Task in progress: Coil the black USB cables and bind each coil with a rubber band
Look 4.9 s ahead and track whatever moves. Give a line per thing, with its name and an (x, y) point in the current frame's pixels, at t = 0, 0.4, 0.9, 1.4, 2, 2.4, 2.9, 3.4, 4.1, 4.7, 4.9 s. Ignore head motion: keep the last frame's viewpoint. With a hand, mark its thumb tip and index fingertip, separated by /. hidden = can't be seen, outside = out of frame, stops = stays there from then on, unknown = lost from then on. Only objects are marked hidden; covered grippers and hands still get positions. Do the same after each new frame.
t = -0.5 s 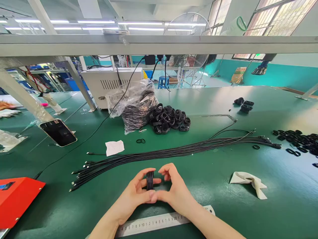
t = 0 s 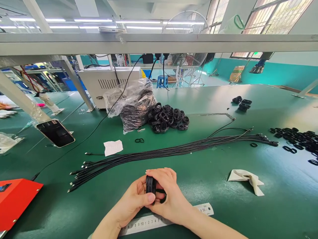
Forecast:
coiled black USB cable: (151, 186) (152, 178) (154, 179) (154, 182) (154, 184) (155, 185) (148, 183) (151, 188) (149, 182) (155, 184) (156, 186)
left hand: (156, 195)/(161, 178) (147, 180)/(152, 166) (155, 185)/(154, 166) (160, 192)/(158, 169) (159, 194)/(157, 170) (159, 197)/(158, 171) (152, 184)/(153, 169) (157, 194)/(159, 182) (148, 181)/(154, 168) (161, 195)/(158, 170) (162, 197)/(159, 173)
right hand: (150, 200)/(146, 174) (155, 185)/(157, 162) (156, 177)/(160, 179) (155, 181)/(162, 186) (155, 179)/(163, 188) (155, 179)/(164, 188) (154, 188)/(154, 172) (150, 206)/(147, 175) (155, 188)/(153, 163) (155, 178)/(158, 185) (156, 178)/(156, 187)

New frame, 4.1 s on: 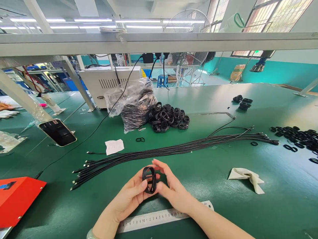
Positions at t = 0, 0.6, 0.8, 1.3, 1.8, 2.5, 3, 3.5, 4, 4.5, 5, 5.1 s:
coiled black USB cable: (150, 180) (156, 182) (157, 184) (155, 181) (157, 182) (155, 185) (158, 180) (157, 180) (157, 180) (155, 181) (153, 184) (153, 183)
left hand: (149, 179)/(154, 167) (162, 193)/(159, 168) (163, 195)/(160, 172) (162, 191)/(158, 169) (161, 191)/(160, 171) (158, 183)/(158, 170) (152, 176)/(152, 180) (149, 178)/(152, 181) (149, 179)/(152, 180) (145, 170)/(147, 183) (145, 169)/(143, 182) (145, 169)/(142, 182)
right hand: (156, 186)/(154, 162) (156, 176)/(159, 183) (156, 176)/(157, 185) (158, 178)/(162, 181) (156, 182)/(165, 183) (160, 171)/(161, 177) (160, 174)/(161, 173) (161, 172)/(164, 173) (161, 176)/(157, 178) (161, 183)/(159, 183) (163, 175)/(164, 186) (162, 175)/(164, 186)

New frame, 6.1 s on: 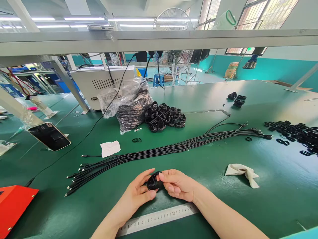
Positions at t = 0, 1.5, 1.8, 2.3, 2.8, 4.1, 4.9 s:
coiled black USB cable: (155, 181) (150, 184) (149, 188) (151, 186) (151, 179) (149, 188) (150, 183)
left hand: (155, 185)/(154, 169) (158, 194)/(153, 170) (156, 199)/(152, 173) (148, 187)/(151, 164) (158, 187)/(151, 166) (153, 197)/(152, 172) (158, 196)/(152, 168)
right hand: (160, 172)/(159, 180) (155, 183)/(159, 186) (154, 183)/(160, 184) (160, 174)/(157, 178) (155, 173)/(157, 181) (157, 175)/(159, 177) (154, 179)/(157, 181)

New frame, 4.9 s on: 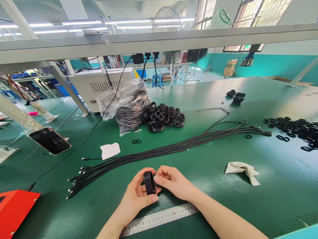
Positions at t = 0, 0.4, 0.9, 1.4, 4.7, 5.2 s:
left hand: (158, 196)/(152, 168) (160, 197)/(155, 171) (149, 179)/(154, 168) (151, 185)/(158, 181) unknown
right hand: (153, 179)/(157, 182) (154, 182)/(161, 185) (147, 203)/(147, 167) (143, 206)/(144, 170) unknown

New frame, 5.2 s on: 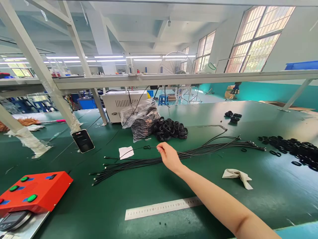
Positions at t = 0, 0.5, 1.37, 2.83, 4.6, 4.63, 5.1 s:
long black USB cable: (188, 151) (200, 147) (193, 156) (202, 144) (217, 177) (216, 177) (196, 168)
white wiping cloth: (238, 176) (238, 176) (238, 176) (238, 176) (238, 176) (238, 176) (229, 182)
right hand: (160, 146)/(158, 147) (171, 134)/(170, 136) (157, 145)/(157, 145) (155, 156)/(153, 154) (149, 170)/(150, 177) (149, 172)/(150, 179) (186, 156)/(182, 153)

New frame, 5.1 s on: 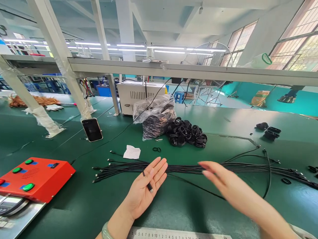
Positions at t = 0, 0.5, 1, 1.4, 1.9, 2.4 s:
long black USB cable: (221, 197) (237, 202) (238, 204) (236, 205) (227, 190) (231, 188)
white wiping cloth: (270, 226) (248, 228) (157, 204) (172, 203) (182, 197) (185, 191)
left hand: (151, 168)/(158, 157) (153, 169)/(165, 163) (155, 169)/(168, 165) (154, 169)/(167, 164) (167, 183)/(171, 172) (170, 194)/(166, 165)
right hand: (205, 172)/(199, 166) (242, 212)/(241, 214) (161, 190)/(161, 194) (173, 187)/(171, 188) (183, 183)/(181, 187) (184, 184)/(178, 182)

